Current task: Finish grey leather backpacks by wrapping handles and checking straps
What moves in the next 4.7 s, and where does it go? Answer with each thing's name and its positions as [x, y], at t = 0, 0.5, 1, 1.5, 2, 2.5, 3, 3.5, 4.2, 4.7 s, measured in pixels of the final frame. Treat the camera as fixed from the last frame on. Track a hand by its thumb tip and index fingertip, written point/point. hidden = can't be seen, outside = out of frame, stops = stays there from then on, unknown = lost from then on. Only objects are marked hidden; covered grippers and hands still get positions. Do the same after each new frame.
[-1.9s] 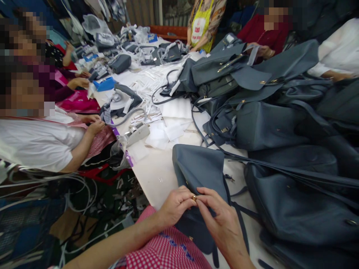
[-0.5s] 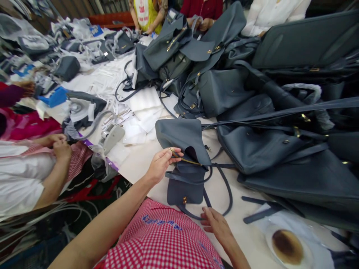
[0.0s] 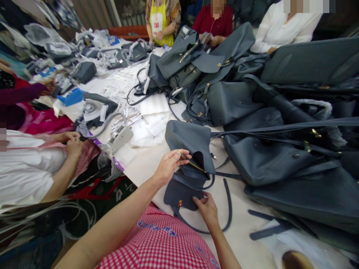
small grey leather backpack with gold buckle: [190, 161] [184, 163] [182, 157] [178, 170] [178, 166] [174, 176] [178, 173] stops
left hand: [183, 152]/[189, 154] [170, 140]/[174, 142] [171, 173]/[179, 165] [171, 196]/[179, 192] [175, 184]/[171, 189] [171, 194]/[168, 193] [171, 183]/[171, 182] [166, 180]/[172, 175] [183, 187]/[182, 191] [187, 180]/[173, 188]
right hand: [195, 196]/[201, 193] [190, 190]/[190, 193] [202, 181]/[198, 183] [191, 207]/[192, 203] [212, 227]/[220, 244] [196, 186]/[195, 187] [211, 179]/[209, 165] [184, 181]/[184, 182] [182, 185]/[182, 184] [183, 184]/[182, 186]

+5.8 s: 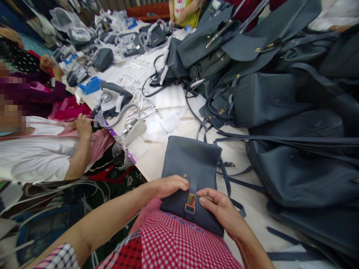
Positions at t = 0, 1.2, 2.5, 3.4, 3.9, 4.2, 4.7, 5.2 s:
left hand: [190, 193]/[186, 194] [188, 203]/[186, 198] [193, 199]/[188, 200] [207, 210]/[189, 201] [194, 206]/[185, 206] [201, 203]/[186, 202] [196, 205]/[181, 206] [199, 208]/[191, 204]

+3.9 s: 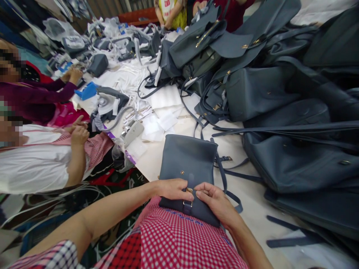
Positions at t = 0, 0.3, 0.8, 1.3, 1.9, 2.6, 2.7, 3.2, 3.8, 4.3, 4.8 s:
left hand: [193, 199]/[184, 200] [199, 195]/[186, 196] [194, 197]/[181, 199] [197, 199]/[190, 197] [194, 196]/[185, 199] [189, 193]/[185, 199] [186, 194]/[188, 200] [190, 208]/[194, 196] [191, 200]/[193, 197] [186, 195]/[190, 196] [188, 187]/[187, 188]
right hand: [195, 192]/[196, 193] [196, 192]/[197, 192] [196, 193]/[196, 193] [196, 191]/[196, 192] [195, 192]/[195, 193] [188, 191]/[194, 197] [188, 191]/[194, 198] [189, 189]/[191, 197] [194, 189]/[197, 200] [191, 187]/[199, 199] [192, 184]/[201, 197]

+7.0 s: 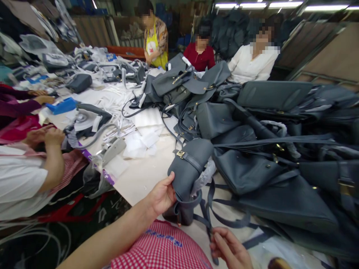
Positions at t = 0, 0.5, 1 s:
left hand: [175, 173]/[184, 176] [168, 178]/[176, 177] [171, 173]/[182, 169]
right hand: [216, 233]/[211, 234] [203, 221]/[203, 211] [183, 216]/[210, 186]

